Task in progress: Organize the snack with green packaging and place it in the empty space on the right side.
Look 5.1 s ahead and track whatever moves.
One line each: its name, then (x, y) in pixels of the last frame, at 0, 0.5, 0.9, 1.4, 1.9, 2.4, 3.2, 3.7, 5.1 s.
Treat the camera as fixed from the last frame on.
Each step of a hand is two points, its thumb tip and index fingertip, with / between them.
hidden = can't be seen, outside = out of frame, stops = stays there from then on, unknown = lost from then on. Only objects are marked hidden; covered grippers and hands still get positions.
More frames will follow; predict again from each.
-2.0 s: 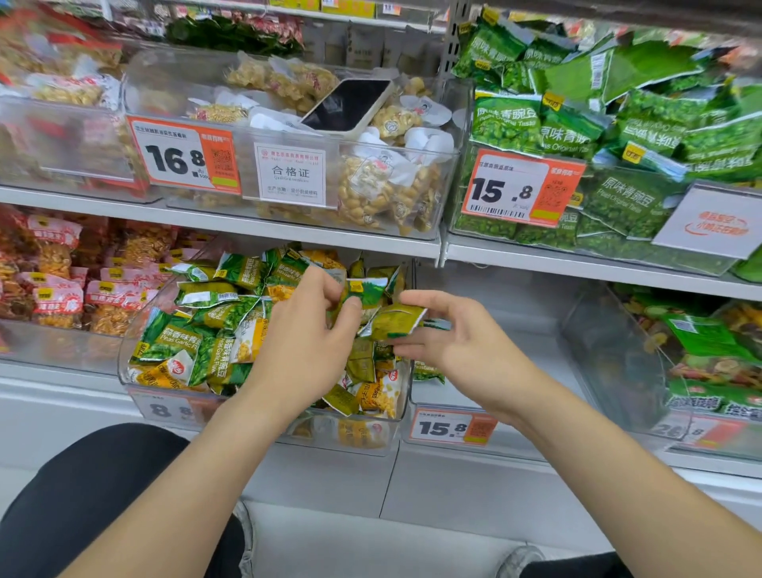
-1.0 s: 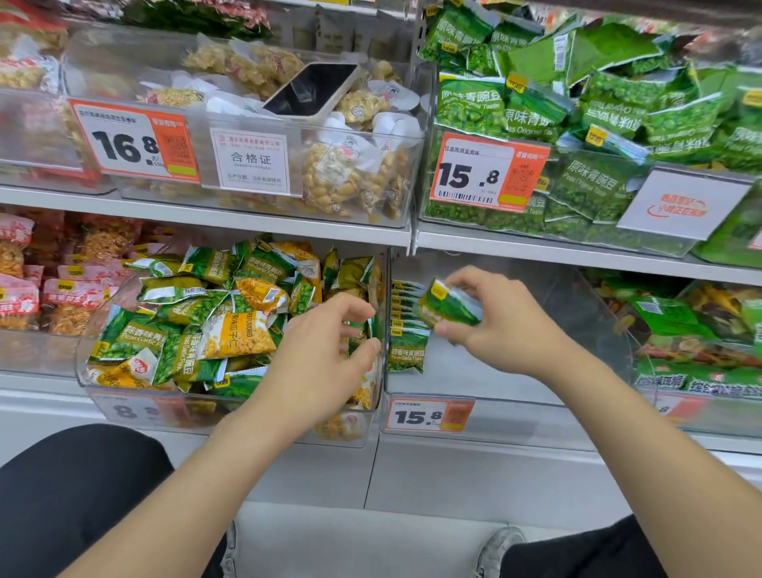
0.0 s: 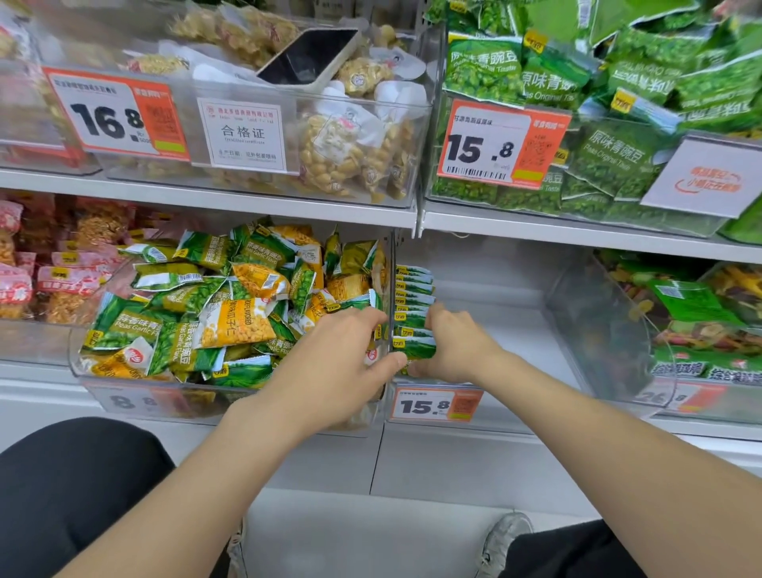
pair of green pea snack packets: hidden (352, 322) (360, 318) (366, 316) (369, 324) (365, 294) (375, 278) (410, 283) (417, 364)
left hand: (408, 345)/(391, 305) (326, 338)/(334, 310) (341, 333)/(350, 305) (362, 326)/(360, 281) (361, 306)/(377, 294) (358, 265)/(368, 248) (387, 295)/(370, 267) (372, 265)/(398, 254) (397, 341)/(387, 312)
right hand: (405, 372)/(424, 327) (408, 375)/(423, 332) (426, 345)/(423, 340) (410, 355)/(440, 322) (425, 332)/(435, 282) (369, 310)/(371, 260) (401, 280)/(392, 234) (389, 300)/(420, 262) (421, 377)/(414, 346)

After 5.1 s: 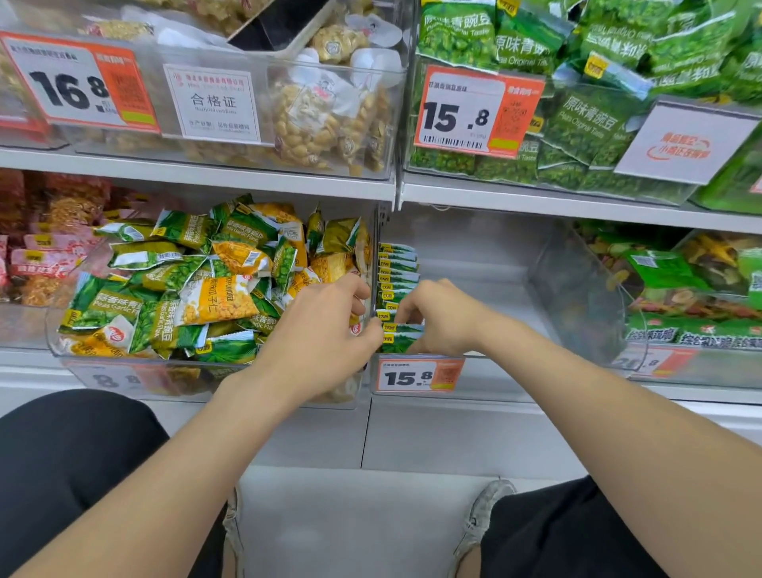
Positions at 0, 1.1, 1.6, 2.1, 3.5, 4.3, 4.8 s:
green pea snack packet: hidden (294, 344) (289, 282) (318, 267) (402, 330) (401, 332) (393, 335)
green pea snack packet: hidden (318, 324) (349, 243) (361, 269) (409, 337) (407, 340) (397, 342)
left hand: (379, 313)/(369, 285) (308, 355)/(306, 343) (303, 264)/(299, 275) (337, 256)/(349, 262) (360, 303)/(370, 287) (360, 299)/(372, 292) (357, 298)/(371, 294)
right hand: (405, 351)/(399, 321) (337, 325)/(314, 320) (381, 242)/(355, 224) (365, 284)/(368, 245) (405, 354)/(408, 344) (415, 348)/(418, 342) (410, 350)/(410, 337)

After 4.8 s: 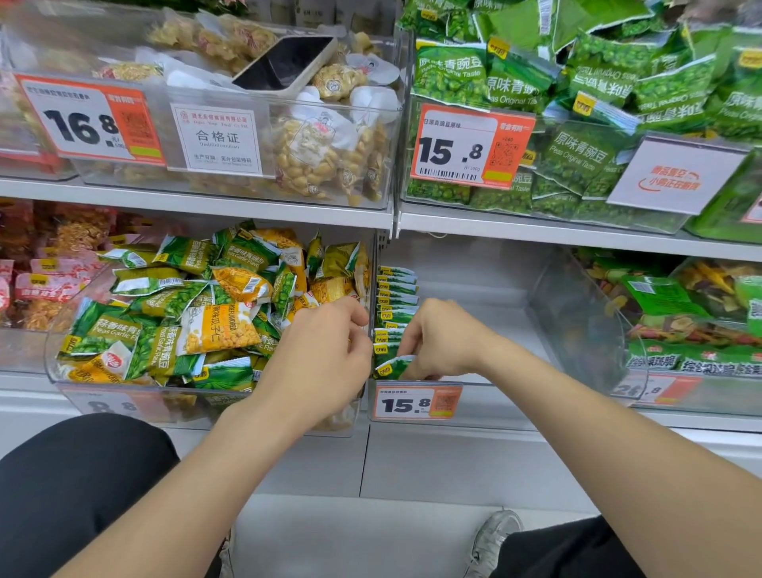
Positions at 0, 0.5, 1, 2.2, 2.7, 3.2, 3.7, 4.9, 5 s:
green pea snack packet: (391, 361) (397, 353) (390, 345) (390, 345) (390, 345) (395, 353) (394, 354) hidden hidden
left hand: (355, 324)/(369, 321) (357, 324)/(369, 316) (359, 327)/(370, 316) (357, 326)/(369, 317) (358, 327)/(371, 314) (359, 327)/(370, 316) (358, 327)/(370, 323) (267, 289)/(299, 252) (264, 288)/(295, 263)
right hand: (408, 376)/(408, 363) (409, 381)/(419, 341) (389, 360)/(397, 362) (391, 371)/(396, 365) (408, 377)/(409, 369) (394, 372)/(393, 344) (407, 299)/(422, 319) (331, 291)/(332, 259) (329, 296)/(324, 244)

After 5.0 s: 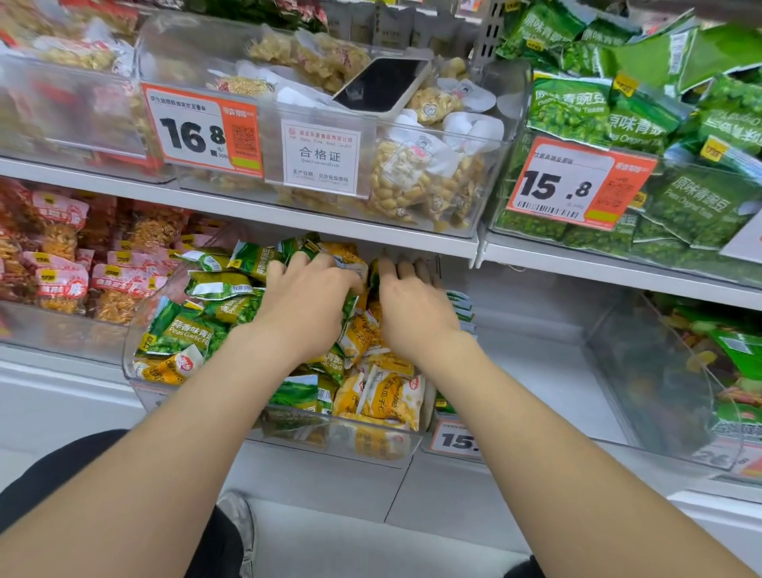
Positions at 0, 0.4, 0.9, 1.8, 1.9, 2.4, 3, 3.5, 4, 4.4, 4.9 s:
green pea snack packet: (351, 304) (352, 295) (395, 314) (429, 323) (428, 323) (462, 335) (517, 350) (485, 313) stops
green pea snack packet: (404, 276) (381, 290) (453, 323) (463, 321) (463, 321) (495, 331) (523, 350) (488, 322) stops
left hand: (331, 304)/(363, 282) (351, 285)/(335, 286) (394, 296)/(378, 304) (430, 301)/(439, 294) (426, 303)/(443, 305) (475, 356)/(465, 320) (463, 350)/(455, 307) (448, 323)/(447, 301) (450, 323)/(448, 294) (450, 330)/(443, 294) (359, 325)/(369, 314)
right hand: (390, 317)/(390, 264) (388, 299)/(396, 275) (442, 325)/(457, 293) (463, 327)/(477, 310) (469, 323)/(488, 298) (494, 339)/(492, 327) (510, 361)/(530, 344) (485, 325)/(501, 307) (488, 322)/(500, 302) (490, 339)/(494, 326) (405, 322)/(397, 319)

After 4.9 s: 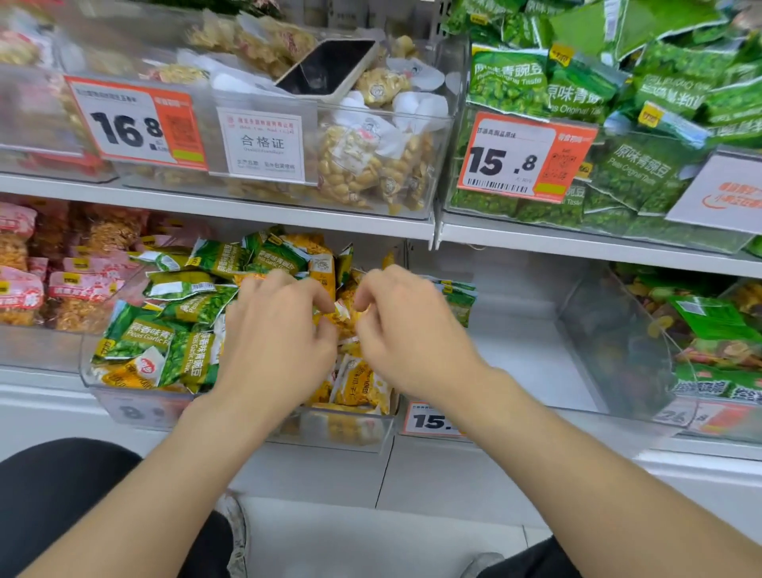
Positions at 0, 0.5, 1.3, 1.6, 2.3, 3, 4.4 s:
green pea snack packet: hidden hidden (272, 252) (276, 273) (352, 293) (369, 266) (478, 311)
green pea snack packet: hidden hidden hidden (343, 294) (413, 285) (404, 289) (478, 327)
left hand: (322, 315)/(332, 303) (235, 312)/(218, 280) (229, 299)/(261, 262) (273, 263)/(288, 248) (336, 286)/(345, 257) (362, 290)/(352, 265) (422, 326)/(412, 299)
right hand: (366, 307)/(359, 306) (337, 295)/(331, 229) (373, 306)/(349, 293) (340, 283)/(349, 283) (420, 269)/(421, 258) (404, 284)/(414, 258) (471, 320)/(481, 297)

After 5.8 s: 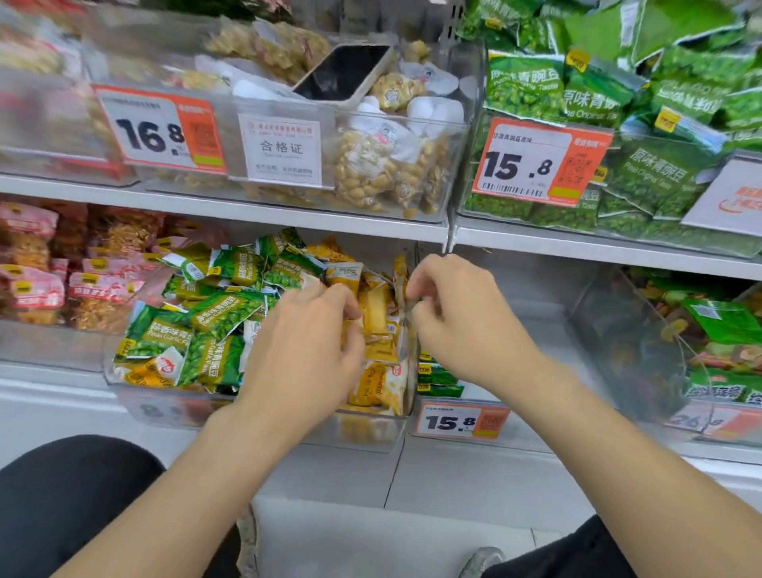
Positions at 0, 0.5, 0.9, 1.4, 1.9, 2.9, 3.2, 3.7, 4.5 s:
green pea snack packet: (226, 311) (255, 301) (263, 315) (275, 314) (291, 295) (446, 309) (507, 323) (477, 323) (474, 324)
green pea snack packet: hidden hidden (294, 379) (291, 384) (334, 310) (459, 315) (507, 332) (476, 333) (472, 336)
yellow snack packet: hidden (272, 348) (297, 329) hidden hidden (315, 340) stops
left hand: (353, 323)/(357, 316) (234, 346)/(241, 300) (238, 343)/(250, 298) (261, 334)/(263, 288) (292, 328)/(320, 254) (427, 343)/(425, 286) (436, 336)/(430, 286) (428, 346)/(432, 297) (438, 340)/(430, 287)
right hand: (427, 302)/(411, 298) (244, 378)/(250, 331) (287, 355)/(284, 314) (284, 399)/(295, 369) (328, 296)/(320, 276) (443, 340)/(442, 306) (495, 348)/(509, 314) (464, 345)/(484, 311) (460, 338)/(496, 301)

